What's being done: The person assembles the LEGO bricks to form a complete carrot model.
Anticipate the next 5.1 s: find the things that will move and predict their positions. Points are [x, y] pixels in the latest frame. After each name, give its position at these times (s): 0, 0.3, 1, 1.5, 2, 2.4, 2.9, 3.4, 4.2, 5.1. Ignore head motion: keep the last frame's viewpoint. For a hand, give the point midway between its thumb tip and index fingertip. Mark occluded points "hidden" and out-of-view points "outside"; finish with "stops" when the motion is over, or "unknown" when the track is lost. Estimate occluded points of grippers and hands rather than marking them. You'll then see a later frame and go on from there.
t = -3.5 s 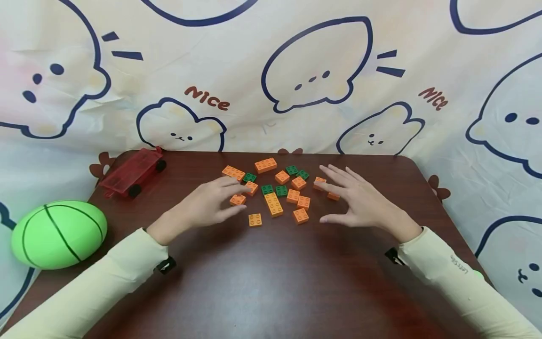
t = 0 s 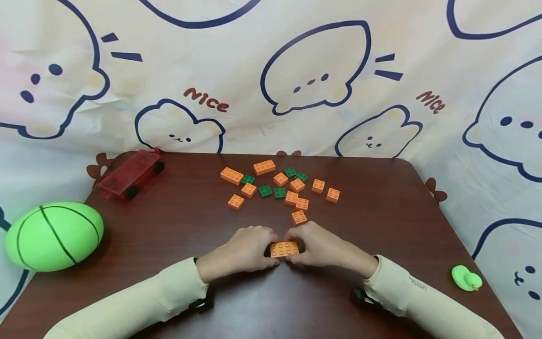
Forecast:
long orange LEGO brick: [232, 175] [232, 175] [232, 175] [232, 175] [232, 175] [232, 175] [232, 175] [232, 175] [234, 178] [236, 189]
left hand: [274, 257] [272, 257] [270, 256] [274, 253] [272, 251] [272, 251] [271, 250] [268, 227] [232, 179] [238, 190]

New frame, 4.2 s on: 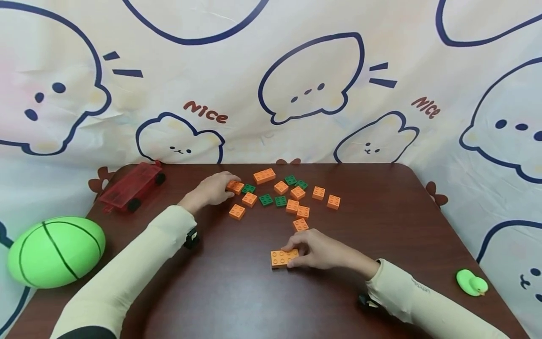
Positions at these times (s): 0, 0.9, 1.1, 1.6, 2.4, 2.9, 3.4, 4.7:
long orange LEGO brick: [235, 186] [237, 197] [249, 220] [263, 253] [268, 255] stops
left hand: [233, 187] [239, 199] [253, 221] [267, 253] [273, 258] stops

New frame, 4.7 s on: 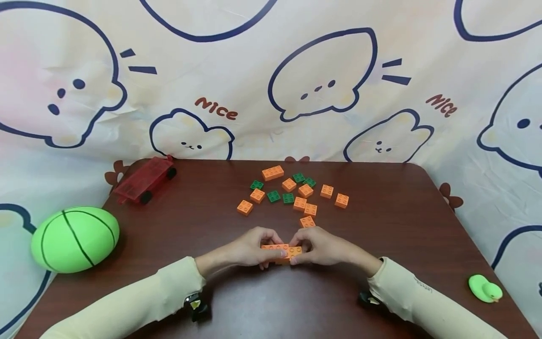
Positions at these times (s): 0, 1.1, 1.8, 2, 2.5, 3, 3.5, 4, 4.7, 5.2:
long orange LEGO brick: [273, 172] [273, 172] [270, 172] [269, 170] [303, 215] [303, 247] stops
right hand: [284, 257] [285, 187] [263, 173] [262, 172] [291, 218] [290, 252] stops

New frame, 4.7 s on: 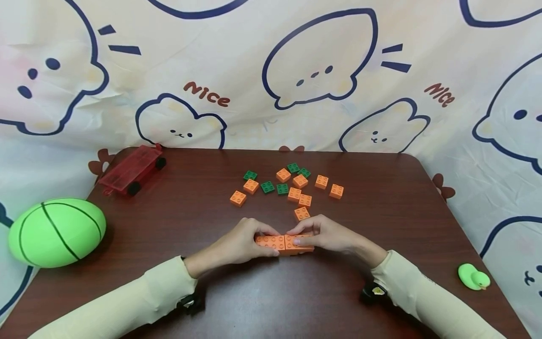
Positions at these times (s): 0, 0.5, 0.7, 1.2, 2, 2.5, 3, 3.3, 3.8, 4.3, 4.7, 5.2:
small orange square LEGO brick: [238, 198] [238, 198] [238, 198] [238, 198] [239, 206] [253, 220] [260, 234] stops
left hand: [276, 247] [277, 246] [276, 247] [277, 247] [235, 206] [247, 222] [256, 237] [257, 239] [259, 235] [257, 233] stops

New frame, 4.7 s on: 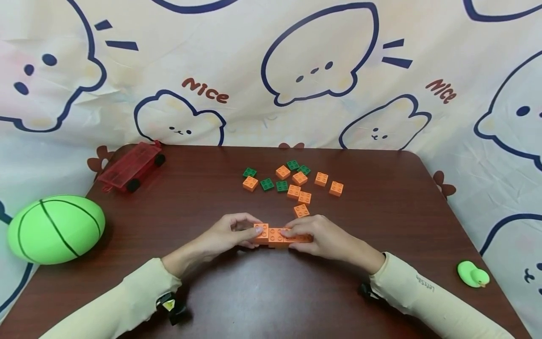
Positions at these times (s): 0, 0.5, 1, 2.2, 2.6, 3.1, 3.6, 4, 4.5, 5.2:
left hand: [256, 229] [257, 227] [257, 228] [258, 225] [260, 225] [259, 224] [261, 223] [263, 229] [266, 230] [279, 237]
right hand: [280, 242] [280, 242] [280, 241] [280, 241] [280, 241] [279, 241] [280, 240] [280, 240] [280, 240] [332, 189]

